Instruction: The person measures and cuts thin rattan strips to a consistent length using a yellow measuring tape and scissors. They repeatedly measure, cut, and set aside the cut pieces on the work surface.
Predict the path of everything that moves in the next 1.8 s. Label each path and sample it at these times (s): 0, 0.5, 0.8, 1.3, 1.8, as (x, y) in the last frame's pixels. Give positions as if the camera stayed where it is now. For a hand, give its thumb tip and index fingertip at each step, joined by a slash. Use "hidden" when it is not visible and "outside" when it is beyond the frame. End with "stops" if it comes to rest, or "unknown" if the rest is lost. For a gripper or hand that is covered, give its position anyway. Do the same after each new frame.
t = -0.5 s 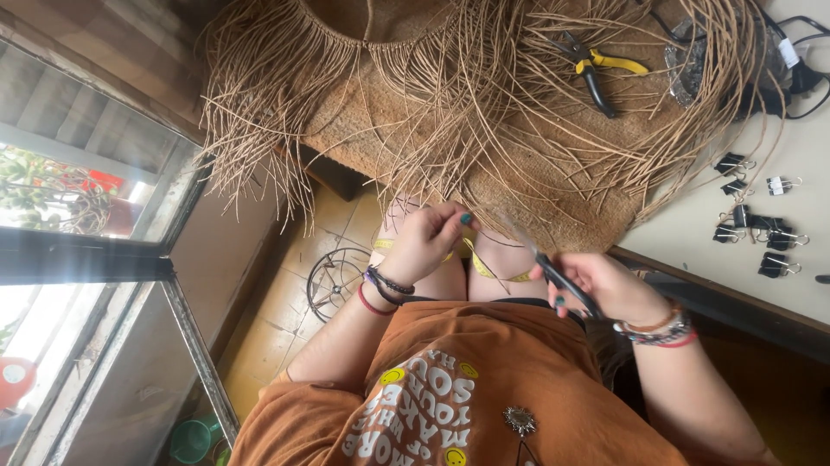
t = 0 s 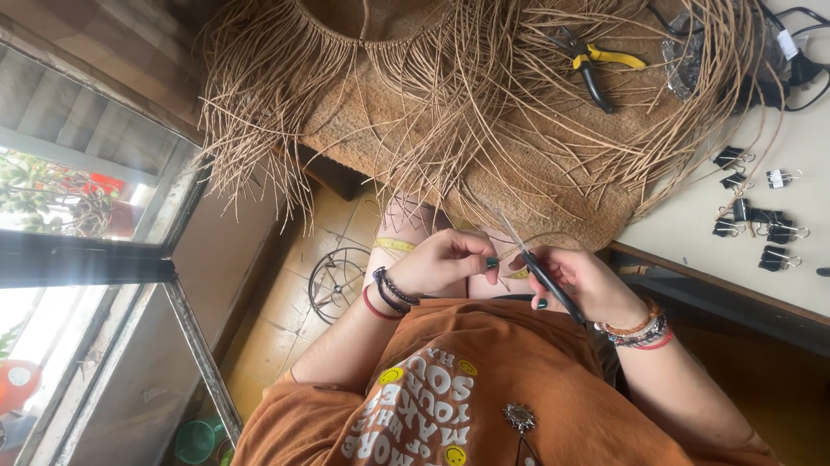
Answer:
black-handled scissors: (534, 265) (527, 270) (580, 208) (596, 182) (596, 182)
thin rattan strip: (508, 254) (511, 265) (504, 269) (510, 219) (526, 187)
left hand: (498, 265)/(500, 279) (503, 275)/(502, 287) (503, 274)/(500, 288) (504, 234)/(513, 246) (518, 199)/(538, 199)
right hand: (525, 304)/(529, 284) (518, 308)/(524, 295) (573, 242)/(590, 216) (561, 231)/(546, 258) (524, 218)/(513, 243)

